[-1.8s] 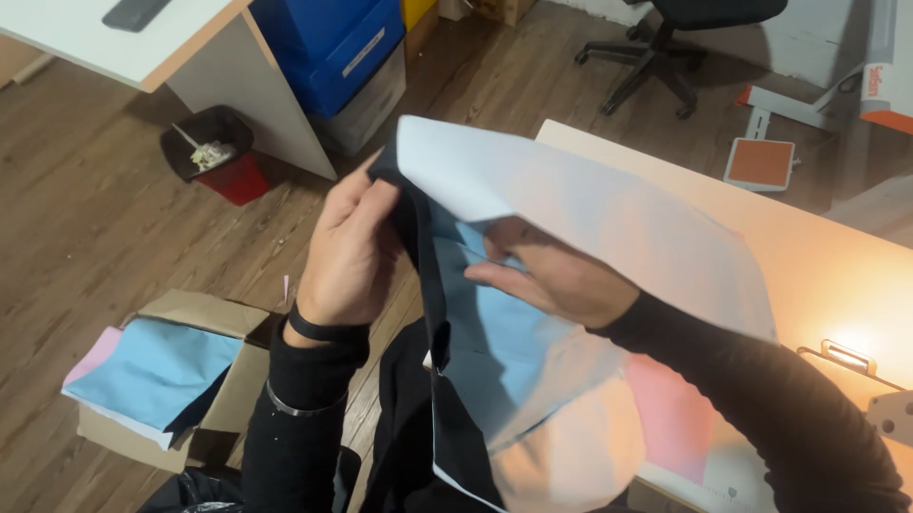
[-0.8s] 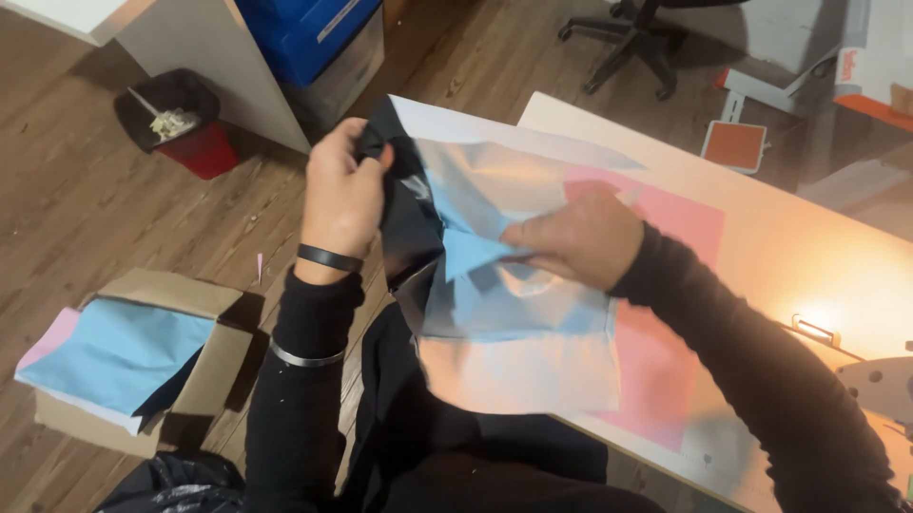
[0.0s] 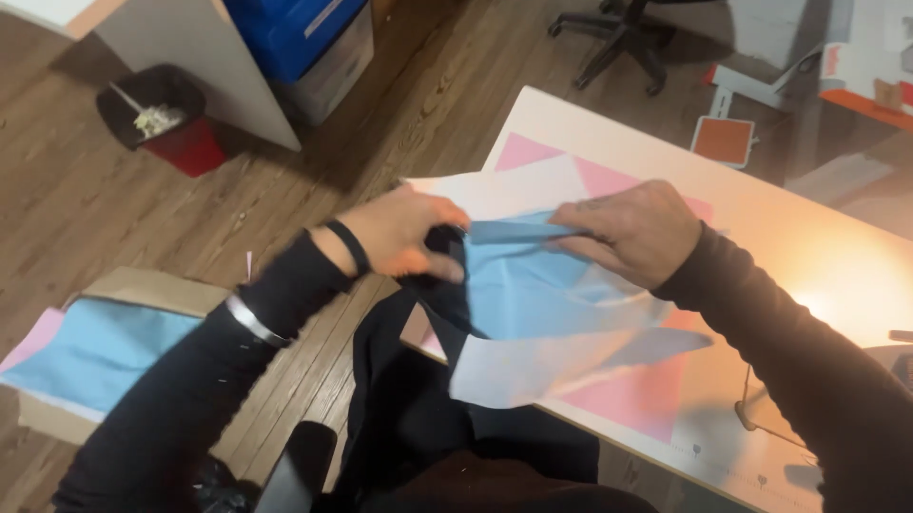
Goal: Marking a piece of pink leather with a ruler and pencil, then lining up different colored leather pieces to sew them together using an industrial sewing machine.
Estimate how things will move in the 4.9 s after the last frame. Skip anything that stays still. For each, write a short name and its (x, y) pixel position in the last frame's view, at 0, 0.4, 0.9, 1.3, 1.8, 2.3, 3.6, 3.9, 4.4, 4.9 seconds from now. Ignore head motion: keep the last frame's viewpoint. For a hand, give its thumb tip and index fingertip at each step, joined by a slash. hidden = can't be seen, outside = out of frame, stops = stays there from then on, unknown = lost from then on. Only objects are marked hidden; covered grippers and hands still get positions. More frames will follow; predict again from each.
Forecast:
blue, white and black sewn leather piece: (531, 282) (523, 280) (511, 269) (512, 266) (520, 264) (501, 254) (496, 258) (507, 262) (472, 219) (425, 114)
left hand: (460, 276)/(476, 238) (457, 285)/(468, 272) (420, 311)/(468, 273) (421, 320)/(468, 273) (436, 319)/(454, 274) (437, 320)/(456, 268) (440, 319)/(461, 274) (440, 324)/(464, 276) (439, 261)/(444, 246) (390, 173)/(372, 126)
right hand: (560, 246)/(554, 231) (500, 297)/(503, 259) (492, 296)/(491, 291) (489, 308)/(488, 306) (462, 298)/(450, 280) (458, 299)/(461, 288) (484, 320)/(472, 315) (528, 296)/(516, 254) (577, 220)/(567, 197) (563, 36)/(548, 25)

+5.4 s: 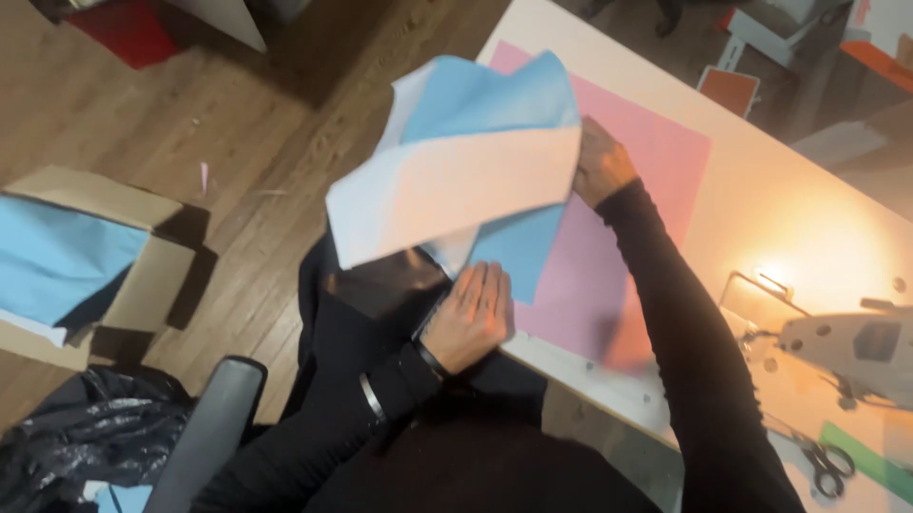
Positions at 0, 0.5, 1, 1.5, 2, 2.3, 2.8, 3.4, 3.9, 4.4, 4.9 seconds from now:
blue, white and black sewn leather piece: (456, 178) (447, 159) (549, 151) (591, 214) (610, 169) (595, 150) (611, 164) (540, 179) (559, 187) (683, 159) (654, 169)
pink leather sheet: (599, 249) (599, 249) (440, 284) (451, 241) (475, 247) (486, 254) (531, 262) (488, 245) stops
left hand: (494, 303)/(496, 271) (456, 277)/(465, 254) (491, 191)/(457, 157) (532, 196)/(537, 140) (553, 187)/(538, 126) (544, 177)/(527, 126) (514, 141)/(521, 130) (425, 130)/(428, 126) (476, 138)/(487, 122) (521, 137)/(522, 130) (507, 130)/(508, 130)
right hand: (566, 156)/(552, 145) (568, 175)/(555, 153) (471, 285)/(524, 236) (647, 293)/(659, 254) (679, 264)/(704, 242) (621, 196)/(659, 160) (577, 259)/(627, 205) (477, 282)/(470, 258) (558, 279)/(562, 249) (787, 214)/(752, 192) (720, 255)/(707, 235)

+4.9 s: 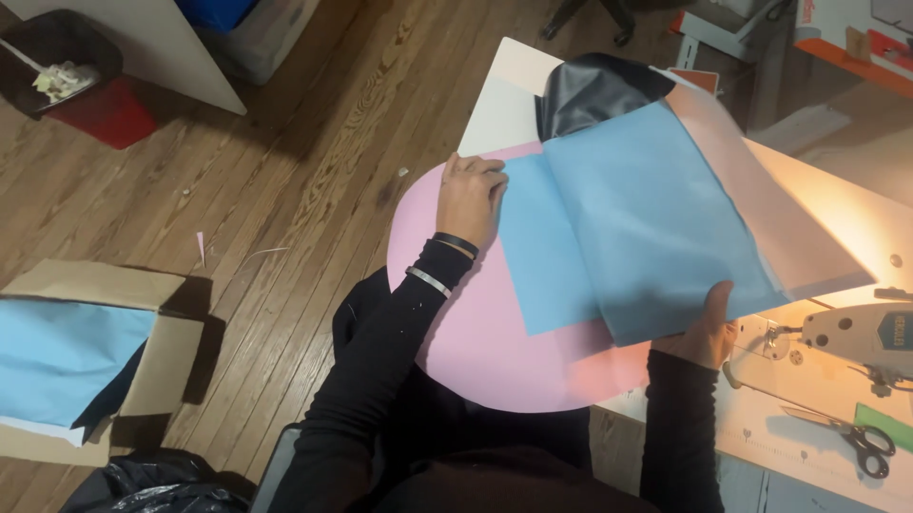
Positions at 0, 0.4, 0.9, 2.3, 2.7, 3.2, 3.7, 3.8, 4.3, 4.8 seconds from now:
blue, white and black sewn leather piece: (649, 207) (662, 198) (649, 166) (480, 262) (457, 299) (392, 452) outside outside outside (370, 256)
left hand: (499, 185)/(500, 185) (500, 186)/(507, 184) (502, 185)/(508, 172) (390, 259)/(364, 214) (416, 133)/(479, 64) (325, 388)/(336, 347) (284, 442)/(302, 410) (264, 428)/(284, 392) (21, 332)/(78, 300) (442, 43)/(449, 32)
right hand: (729, 283)/(712, 263) (748, 266)/(735, 244) (666, 267)/(681, 243) (503, 340)/(498, 327) (519, 401)/(508, 380) unknown

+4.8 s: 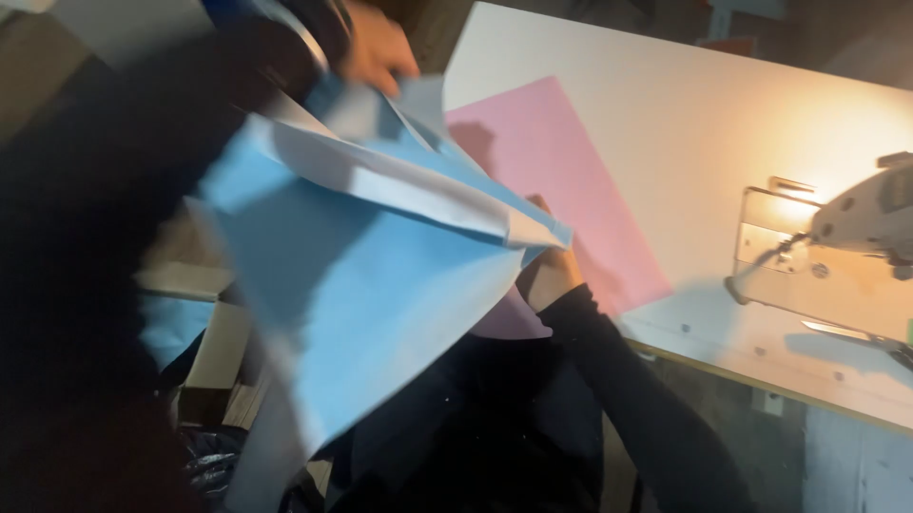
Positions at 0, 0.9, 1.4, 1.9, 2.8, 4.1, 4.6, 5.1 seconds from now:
blue, white and black sewn leather piece: (371, 249) (433, 268) (423, 268) (421, 255) (491, 276) (617, 338) (612, 327) (631, 319)
pink leather sheet: (564, 200) (564, 200) (564, 200) (564, 200) (564, 200) (883, 441) (880, 414) (873, 396)
black-handled scissors: (863, 336) (863, 336) (863, 336) (863, 336) outside outside stops
left hand: (421, 68)/(428, 60) (390, 276)/(372, 295) (379, 254)/(369, 223) (490, 267)/(495, 208) (565, 347)/(602, 300) (732, 405)/(771, 372) (743, 393)/(778, 357) (756, 349)/(777, 298)
right hand: (501, 245)/(502, 218) (529, 304)/(547, 309) (534, 292)/(548, 303) (555, 307)/(561, 291) (863, 385)/(872, 348) (804, 411)/(822, 367) (794, 361)/(800, 320) (785, 343)/(793, 303)

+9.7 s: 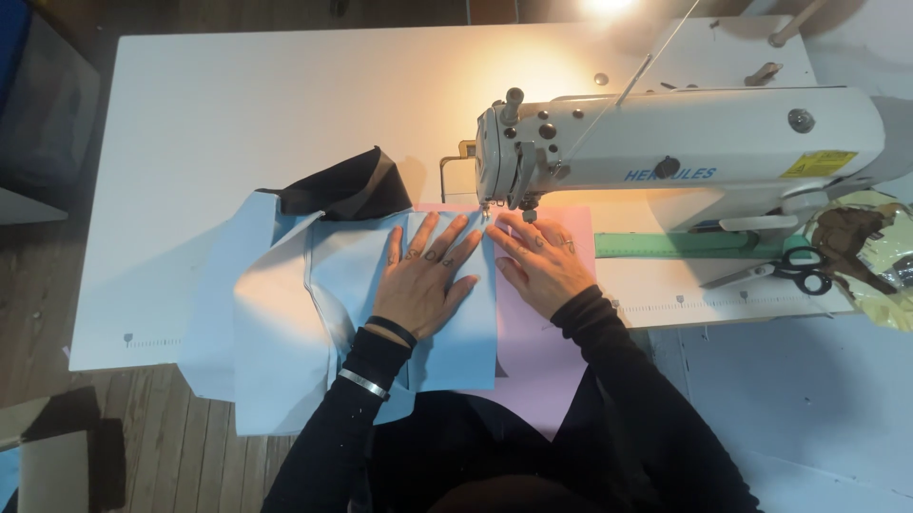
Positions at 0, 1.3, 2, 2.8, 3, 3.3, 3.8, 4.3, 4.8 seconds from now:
blue, white and black sewn leather piece: (342, 292) (347, 313) (341, 302) stops
pink leather sheet: (525, 321) (532, 356) (529, 341) stops
right hand: (503, 263)/(492, 230) (707, 243)/(731, 232) (706, 237)/(730, 226) (711, 244)/(730, 229) (714, 242)/(732, 232) (713, 243)/(733, 230) (722, 247)/(732, 235) (727, 255)/(726, 251) (730, 256)/(718, 247)

